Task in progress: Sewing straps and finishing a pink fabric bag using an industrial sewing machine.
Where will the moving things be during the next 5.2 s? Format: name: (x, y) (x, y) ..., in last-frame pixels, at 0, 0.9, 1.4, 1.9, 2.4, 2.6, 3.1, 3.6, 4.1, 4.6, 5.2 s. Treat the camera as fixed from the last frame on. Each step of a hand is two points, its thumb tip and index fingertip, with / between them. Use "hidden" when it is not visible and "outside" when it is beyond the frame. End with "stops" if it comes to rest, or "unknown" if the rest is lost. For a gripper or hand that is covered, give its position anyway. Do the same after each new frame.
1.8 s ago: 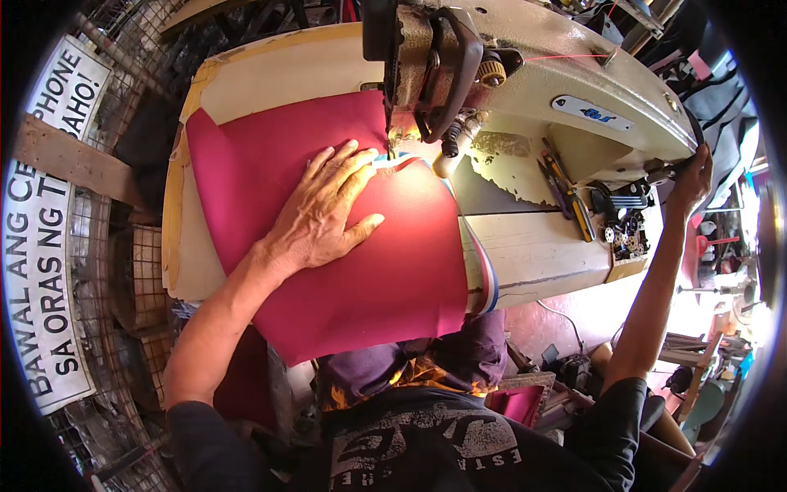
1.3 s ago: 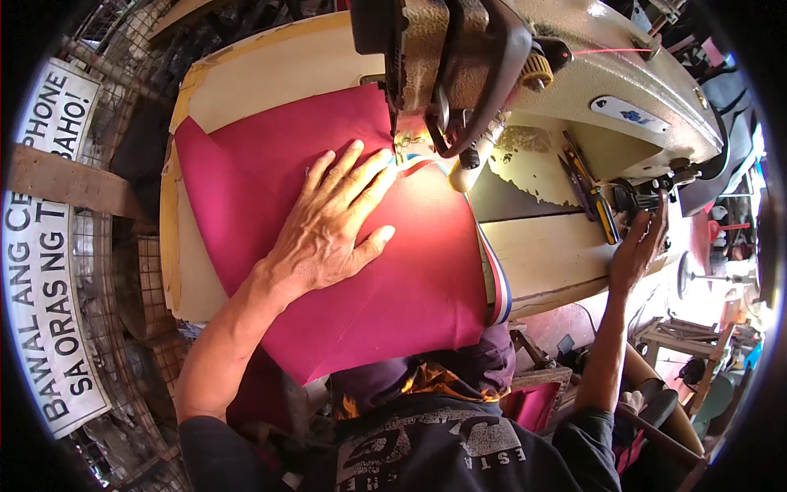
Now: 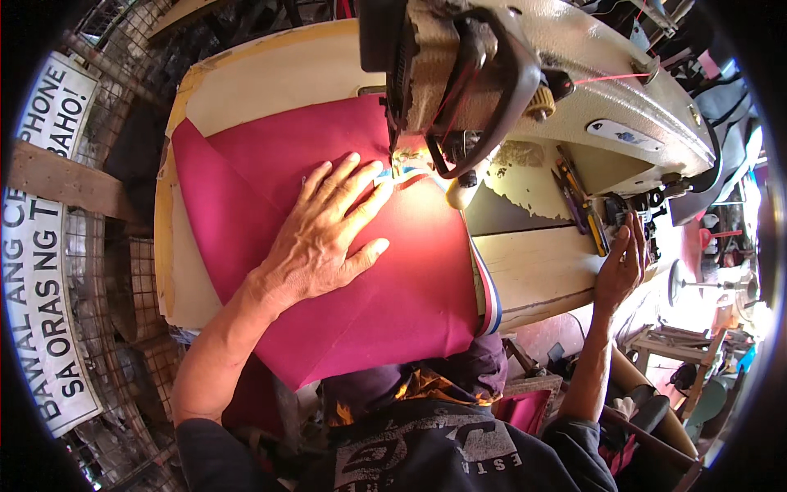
pink fabric bag panel: (338, 246) (334, 241) (337, 235) stops
red, white and blue striped strap: (473, 246) (482, 300) (487, 290) (471, 233) (467, 232) (468, 233) stops
black sewing machine handwheel: (711, 162) (711, 162) (711, 162) (711, 162) (711, 162) (711, 162) (711, 162) (711, 162) (711, 162) (715, 141) (704, 138)
left hand: (382, 242)/(388, 181) (392, 255)/(389, 191) (393, 250)/(393, 182) (387, 244)/(391, 177) (387, 240)/(390, 174) (386, 237)/(390, 173) (385, 237)/(387, 172) (384, 233)/(381, 161) (386, 241)/(387, 167) (374, 235)/(375, 175) (348, 230)/(328, 232)
right hand: (625, 230)/(630, 214) (424, 249)/(418, 199) (431, 230)/(424, 194) (612, 225)/(618, 198) (613, 227)/(631, 203) (613, 225)/(630, 202) (620, 229)/(640, 209) (618, 232)/(622, 219) (631, 225)/(654, 206) (712, 98)/(712, 93) (691, 89)/(687, 96)

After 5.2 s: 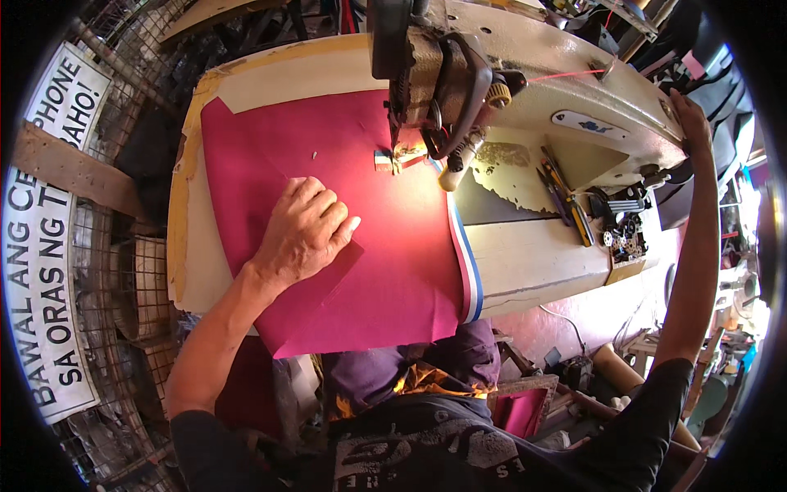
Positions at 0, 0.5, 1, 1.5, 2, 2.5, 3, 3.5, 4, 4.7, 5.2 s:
pink fabric bag panel: (342, 221) (309, 229) (323, 221) (319, 179) (319, 176) (318, 176) (318, 176) (315, 173) (303, 175) stops
red, white and blue striped strap: (457, 228) (457, 228) (459, 225) (465, 219) (464, 219) (462, 220) (461, 221) (454, 213) (450, 215) (542, 179) (536, 163)
black sewing machine handwheel: (686, 133) (682, 138) (690, 144) (701, 147) (697, 144) (695, 143) (695, 143) (689, 154) stops
left hand: (352, 220)/(334, 221) (141, 255)/(136, 258) (377, 181)/(384, 144) (380, 119)/(387, 97) (380, 122)/(390, 100) unknown
right hand: (673, 87)/(670, 95) (688, 140)/(687, 124) (693, 140)/(694, 128) (686, 123)/(681, 114) (701, 152)/(699, 155) (699, 157)/(695, 160) (700, 163)/(696, 160) (516, 290)/(495, 262) (469, 300)/(456, 283) (454, 270)/(449, 238) (421, 207)/(426, 205)

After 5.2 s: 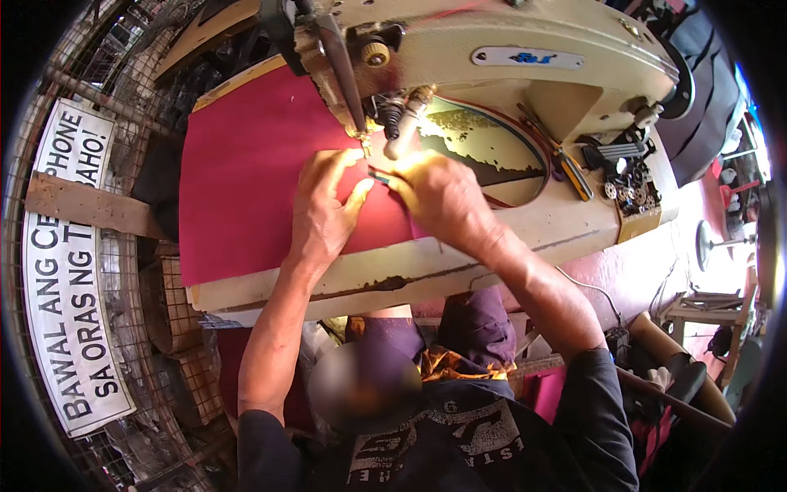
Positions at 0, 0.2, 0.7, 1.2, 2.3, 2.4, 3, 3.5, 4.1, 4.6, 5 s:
red, white and blue striped strap: (510, 123) (503, 118) (506, 119) (505, 119) (495, 119) (497, 117) (511, 125) (521, 141) (525, 142) (526, 152) (524, 159)
left hand: (366, 185)/(360, 160) (355, 185)/(348, 166) (372, 191)/(366, 174) (377, 199)/(370, 186) (365, 187)/(357, 178) (366, 187)/(359, 176) (332, 169)/(330, 156) (350, 204)/(359, 182) (361, 202)/(366, 184) (362, 200)/(361, 187) (360, 199)/(359, 185)
right hand: (398, 187)/(405, 185) (391, 170)/(393, 167) (385, 194)/(383, 181) (379, 190)/(378, 176) (404, 222)/(380, 194) (404, 223)/(381, 196) (398, 196)/(372, 175) (400, 206)/(376, 186) (415, 193)/(401, 183) (429, 201)/(408, 187) (431, 203)/(430, 200)

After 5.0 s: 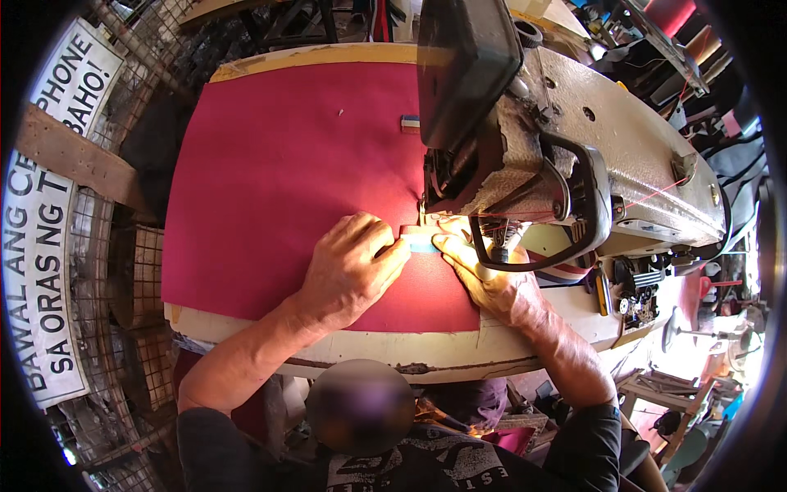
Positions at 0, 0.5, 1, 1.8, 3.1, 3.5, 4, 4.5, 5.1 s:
red, white and blue striped strap: (573, 271) (557, 253) (563, 248) (580, 256) stops
left hand: (396, 260)/(404, 248) (402, 248)/(402, 237) (379, 241)/(402, 230) (402, 243)/(405, 232) (375, 223)/(402, 225) (383, 238)/(407, 223) (384, 251)/(412, 229) (399, 288)/(412, 233) (397, 288)/(412, 233)
right hand: (463, 276)/(463, 273) (465, 271)/(454, 263) (467, 249)/(456, 227) (467, 253)/(462, 245) (465, 245)/(462, 241) (464, 243)/(463, 238) (463, 254)/(453, 252) (456, 249)/(448, 224) (454, 258)/(454, 254)

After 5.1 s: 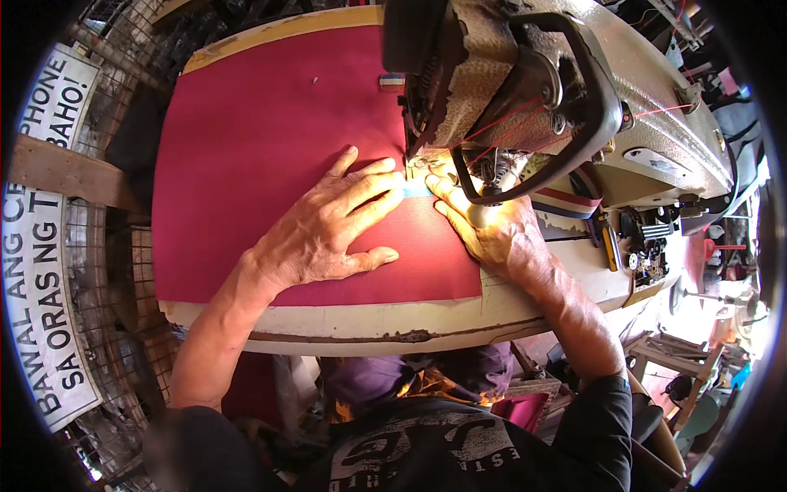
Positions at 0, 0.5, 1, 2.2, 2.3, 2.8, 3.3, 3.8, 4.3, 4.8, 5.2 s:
pink fabric bag panel: (312, 166) (312, 168) (312, 164) (312, 157) (311, 158) (309, 157) (307, 153) (307, 152) (308, 150) (315, 259) (378, 264)
red, white and blue striped strap: (585, 204) (587, 194) (587, 194) (584, 194) (587, 192) (578, 191) (581, 194) (578, 194) (584, 196) (343, 77) (295, 38)
black sewing machine handwheel: (730, 182) (730, 182) (730, 182) (730, 182) (730, 182) (726, 171) (725, 171) (727, 180) (730, 180) (721, 167) (730, 189)
left hand: (391, 252)/(401, 192) (393, 251)/(403, 191) (389, 248)/(400, 192) (385, 235)/(401, 179) (380, 236)/(397, 179) (377, 235)/(393, 179) (383, 231)/(398, 179) (382, 227)/(398, 179) (383, 225)/(400, 175) (437, 227)/(406, 174) (425, 238)/(409, 186)
right hand: (448, 216)/(448, 212) (459, 204)/(472, 200) (451, 205)/(458, 202) (476, 212)/(459, 193) (511, 235)/(496, 205) (704, 95)/(700, 109) (706, 115)/(701, 101) (745, 177)/(747, 159) (727, 145)/(724, 133) (730, 171)/(729, 160) (708, 203)/(729, 200)

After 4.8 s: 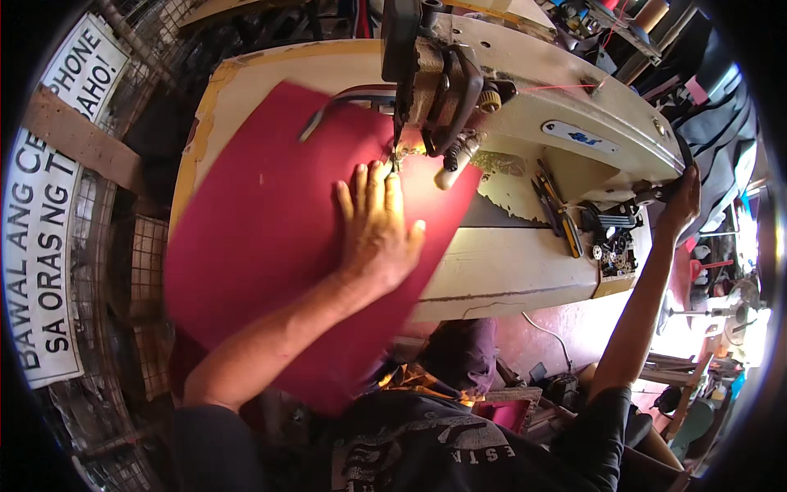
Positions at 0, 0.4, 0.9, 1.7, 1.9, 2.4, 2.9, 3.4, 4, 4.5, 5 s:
pink fabric bag panel: (314, 240) (367, 247) (346, 234) (348, 235) (350, 234) (353, 233) (350, 235) (352, 227) stops
red, white and blue striped strap: (350, 93) (318, 59) (348, 48) (348, 48) (347, 49) (351, 48) (342, 49) (348, 48) (345, 46) (344, 45) (352, 45)
black sewing machine handwheel: (682, 166) (684, 175) (680, 168) (680, 168) (680, 168) (680, 168) (680, 168) (680, 168) (686, 164) (686, 163) (698, 173)
left hand: (418, 219)/(394, 173) (407, 228)/(396, 182) (388, 227)/(388, 181) (375, 194)/(394, 180) (374, 194)/(393, 181) (381, 194)/(399, 181) (374, 204)/(389, 183) stops
right hand: (692, 168)/(691, 160) (665, 193)/(686, 188) (414, 203)/(403, 180) (426, 201)/(419, 183) (428, 192)/(418, 173) (427, 202)/(421, 180) (412, 216)/(399, 179) (445, 233)/(437, 191) (671, 109)/(668, 116) (672, 117)/(669, 119) (697, 194)/(704, 184)

